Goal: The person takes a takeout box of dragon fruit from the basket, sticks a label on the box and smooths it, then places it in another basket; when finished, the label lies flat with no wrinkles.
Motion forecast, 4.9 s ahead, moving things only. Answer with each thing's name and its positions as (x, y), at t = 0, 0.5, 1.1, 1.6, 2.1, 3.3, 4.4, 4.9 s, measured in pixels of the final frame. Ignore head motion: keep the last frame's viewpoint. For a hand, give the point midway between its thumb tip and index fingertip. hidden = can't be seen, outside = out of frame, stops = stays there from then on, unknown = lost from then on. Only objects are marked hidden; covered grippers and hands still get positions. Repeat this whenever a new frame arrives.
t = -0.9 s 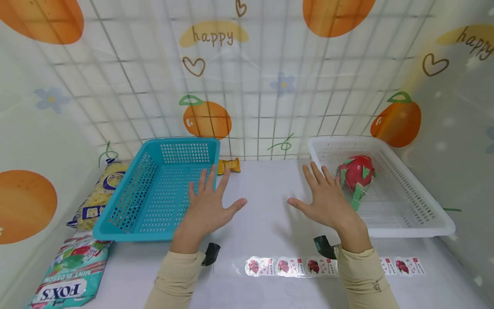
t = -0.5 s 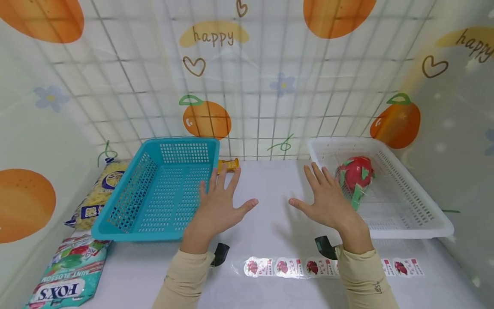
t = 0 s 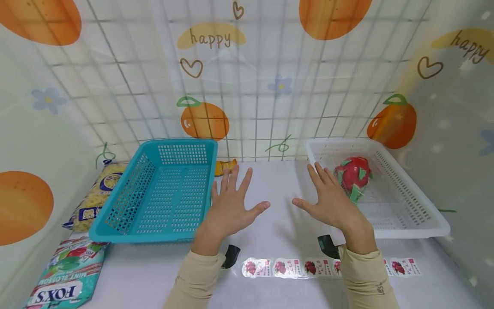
right hand: (299, 182) (307, 182) (322, 181) (335, 181) (345, 183) (374, 189) (373, 189) (377, 192)

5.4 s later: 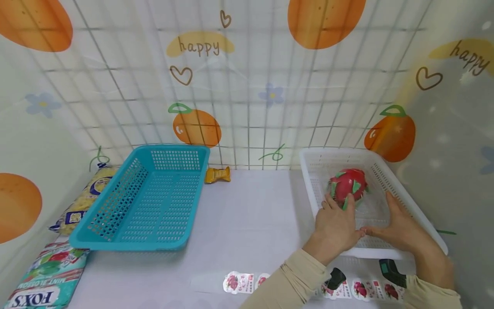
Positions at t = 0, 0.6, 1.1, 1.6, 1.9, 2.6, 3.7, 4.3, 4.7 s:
clear takeout box with dragon fruit: (351, 193) (351, 193) (352, 194) (354, 193) (355, 193) (356, 189) (356, 179) (345, 177) (340, 175)
left hand: (356, 212) (351, 213) (347, 213) (348, 212) (349, 212) (352, 207) (349, 198) (337, 198) (332, 197)
right hand: (372, 206) (369, 208) (369, 209) (372, 208) (371, 207) (376, 204) (376, 196) (364, 195) (359, 194)

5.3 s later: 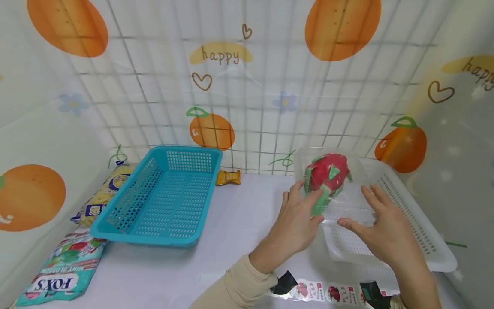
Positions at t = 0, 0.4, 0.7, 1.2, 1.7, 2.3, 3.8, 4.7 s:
clear takeout box with dragon fruit: (330, 181) (316, 182) (307, 184) (291, 187) (279, 190) (274, 193) (272, 198) (271, 198)
left hand: (321, 205) (305, 208) (296, 210) (279, 212) (265, 213) (260, 215) (258, 218) (257, 218)
right hand: (347, 203) (332, 204) (323, 205) (305, 208) (291, 211) (284, 214) (281, 216) (279, 218)

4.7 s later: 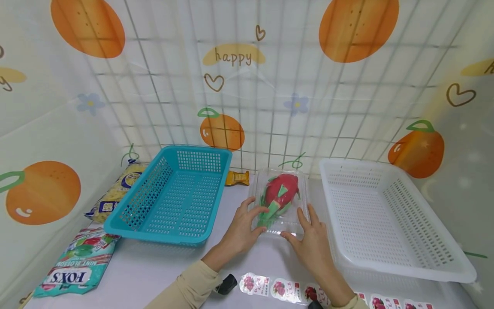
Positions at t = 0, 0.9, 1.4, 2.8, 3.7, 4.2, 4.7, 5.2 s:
left hand: (266, 219) (265, 219) (256, 217) (236, 266) stops
right hand: (288, 220) (290, 219) (291, 219) (248, 265) (242, 274) (243, 277) (245, 275) (252, 273)

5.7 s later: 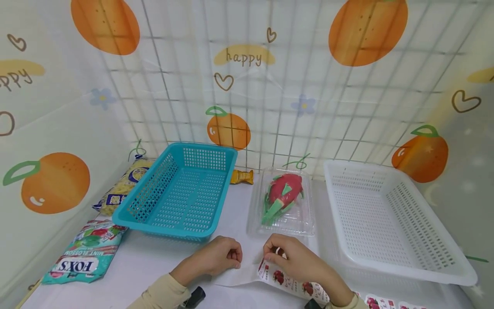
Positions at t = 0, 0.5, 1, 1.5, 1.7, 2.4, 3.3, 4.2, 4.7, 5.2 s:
dragon fruit sticker label: (266, 266) (268, 258) (274, 250) (276, 239) (275, 239) (275, 221) (284, 207) (288, 193) stops
left hand: (238, 264) (237, 265) (238, 265) (258, 239) (262, 231) (270, 210) (280, 193) (283, 182) stops
right hand: (263, 257) (270, 246) (276, 236) (280, 227) (279, 226) (276, 227) (285, 217) (290, 206) (291, 203) (290, 202)

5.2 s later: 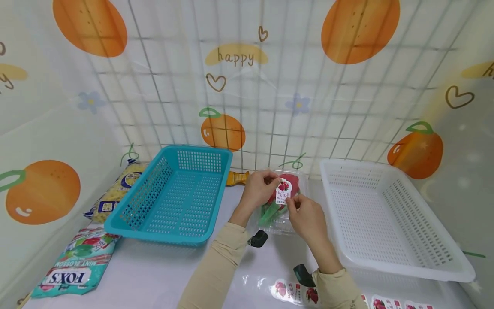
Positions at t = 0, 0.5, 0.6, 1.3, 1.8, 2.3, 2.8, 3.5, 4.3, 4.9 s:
left hand: (279, 180) (279, 180) (279, 180) (280, 181) (279, 182) (279, 182) (278, 183) (278, 184) (289, 196) (284, 188)

